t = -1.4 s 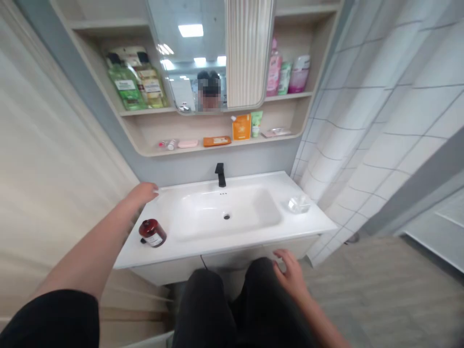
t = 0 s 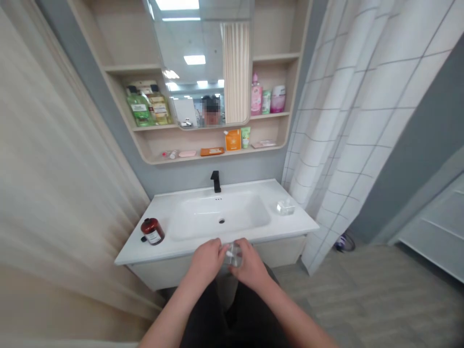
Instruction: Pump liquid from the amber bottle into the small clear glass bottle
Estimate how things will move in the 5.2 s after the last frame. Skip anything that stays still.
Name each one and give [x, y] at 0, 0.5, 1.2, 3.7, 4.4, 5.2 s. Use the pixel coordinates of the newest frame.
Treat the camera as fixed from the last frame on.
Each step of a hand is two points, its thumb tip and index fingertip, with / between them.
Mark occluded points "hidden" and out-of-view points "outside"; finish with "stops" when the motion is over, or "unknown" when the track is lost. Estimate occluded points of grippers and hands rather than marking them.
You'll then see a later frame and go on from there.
amber bottle with white label: [152, 231] [152, 231] [152, 231] [152, 231] [164, 223] [203, 214]
small clear glass bottle: [233, 255] [233, 252] [230, 254] [238, 242] [234, 222] [224, 218]
white pump head with tube: [227, 252] [226, 248] [223, 244] hidden hidden [147, 225]
left hand: [226, 245]/[223, 252] [225, 247]/[226, 247] [223, 243]/[226, 244] unknown
right hand: [233, 266]/[232, 247] [236, 261]/[233, 247] [231, 264]/[229, 247] [232, 251]/[239, 237] [228, 228]/[235, 216] [219, 225]/[223, 214]

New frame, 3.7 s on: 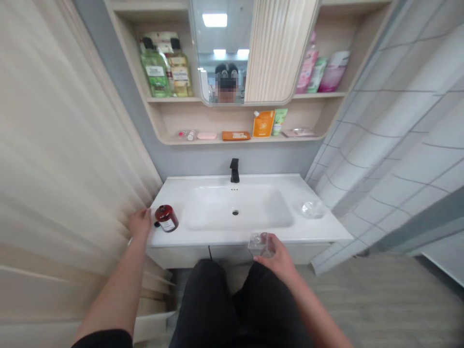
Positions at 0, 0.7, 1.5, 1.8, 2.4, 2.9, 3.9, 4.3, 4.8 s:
amber bottle with white label: [167, 218] [179, 213] [219, 205] [222, 207] [219, 208] stops
small clear glass bottle: [260, 246] [256, 221] [240, 213] stops
right hand: [254, 255]/[261, 240] [250, 228]/[257, 215] [235, 219]/[240, 208] [234, 221]/[238, 208] [233, 222]/[237, 211] stops

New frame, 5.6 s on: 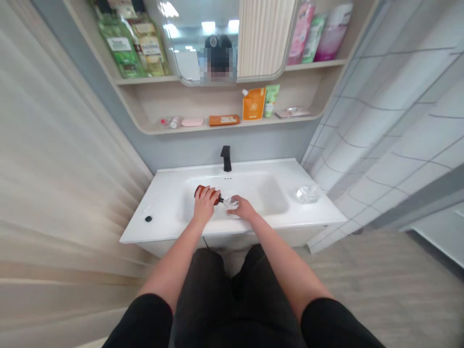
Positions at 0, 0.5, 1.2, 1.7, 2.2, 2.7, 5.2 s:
amber bottle with white label: [207, 194] [207, 195] [208, 194] [208, 191] [209, 188] [211, 185] [223, 174]
small clear glass bottle: [231, 203] [231, 203] [231, 203] [231, 202] [232, 202] [233, 200] [241, 193]
left hand: [212, 201]/[220, 191] [212, 201]/[220, 191] [212, 201]/[221, 191] [212, 199]/[222, 190] [213, 197]/[223, 188] [214, 193]/[225, 186] [226, 185]/[237, 177]
right hand: [227, 213]/[230, 201] [227, 213]/[230, 200] [227, 213]/[231, 199] [226, 211]/[231, 198] [226, 210]/[231, 197] [226, 208]/[232, 195] [233, 198]/[242, 189]

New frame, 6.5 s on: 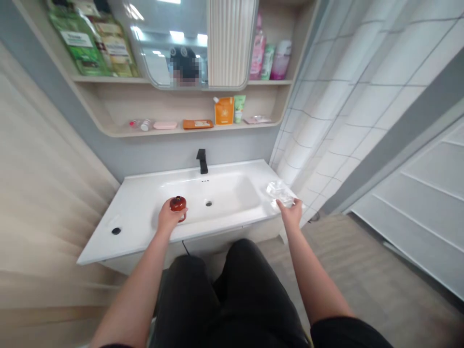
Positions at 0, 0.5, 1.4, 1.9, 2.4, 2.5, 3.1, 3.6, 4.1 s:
amber bottle with white label: [178, 208] [176, 208] [192, 205] [202, 204] [202, 205] [202, 205] [209, 211] [214, 220] [215, 228]
small black bottle cap: [116, 231] [116, 231] [116, 231] [115, 230] [114, 229] [115, 229] [202, 203] [207, 215] [206, 228]
left hand: [186, 209]/[176, 200] [185, 209]/[175, 200] [195, 211]/[187, 197] [133, 205]/[132, 203] [122, 229]/[117, 228] [123, 229]/[120, 229] [202, 203]/[200, 198] [206, 213]/[207, 210] [201, 232]/[201, 211]
right hand: [277, 200]/[291, 200] [277, 198]/[291, 198] [194, 220]/[195, 198] [197, 216]/[201, 201] [197, 216]/[201, 201] [197, 216]/[201, 201] [199, 223]/[206, 203] [207, 238]/[215, 213] [205, 255]/[210, 228]

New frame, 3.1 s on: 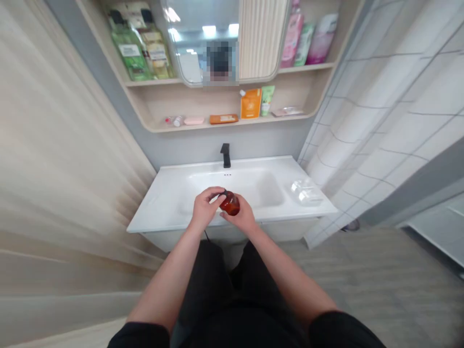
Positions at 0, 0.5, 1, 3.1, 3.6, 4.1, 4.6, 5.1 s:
amber bottle with white label: [231, 204] [235, 212] [235, 218] [160, 205] stops
small black bottle cap: [225, 194] [228, 206] [226, 217] [152, 196] stops
white pump head with tube: hidden hidden hidden hidden hidden [152, 199] [193, 203] [237, 199]
left hand: [224, 194]/[223, 190] [227, 204]/[228, 201] [221, 220]/[223, 202] unknown
right hand: [221, 213]/[228, 195] [227, 227]/[236, 206] [224, 242]/[230, 219] [248, 202]/[247, 199] [255, 203]/[252, 199] unknown

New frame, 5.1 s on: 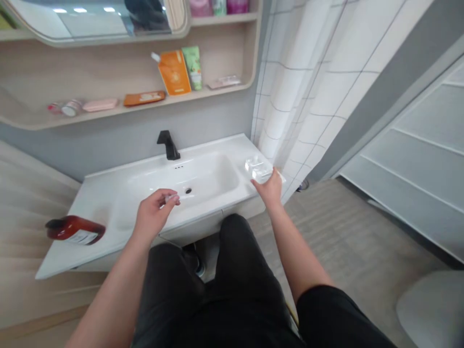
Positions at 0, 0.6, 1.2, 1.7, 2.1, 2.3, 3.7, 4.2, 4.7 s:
small clear glass bottle: [262, 173] [230, 190] [178, 227] [176, 237] [176, 243] [178, 243] [176, 249] [196, 228] [262, 173]
white pump head with tube: [176, 197] [158, 204] [136, 217] [158, 234] [160, 244] [161, 245] [161, 249] [189, 221] [262, 166]
left hand: [178, 197]/[176, 194] [162, 206]/[157, 199] [141, 218]/[143, 204] [163, 241]/[170, 220] [157, 250]/[174, 226] [161, 252]/[175, 227] [166, 254]/[168, 222] [179, 235]/[174, 207] [149, 214]/[149, 212]
right hand: [253, 179]/[273, 167] [223, 197]/[233, 183] [171, 243]/[177, 216] [165, 256]/[172, 225] [169, 264]/[173, 229] [169, 266]/[172, 229] [172, 271]/[172, 236] [190, 243]/[195, 216] [253, 178]/[268, 171]

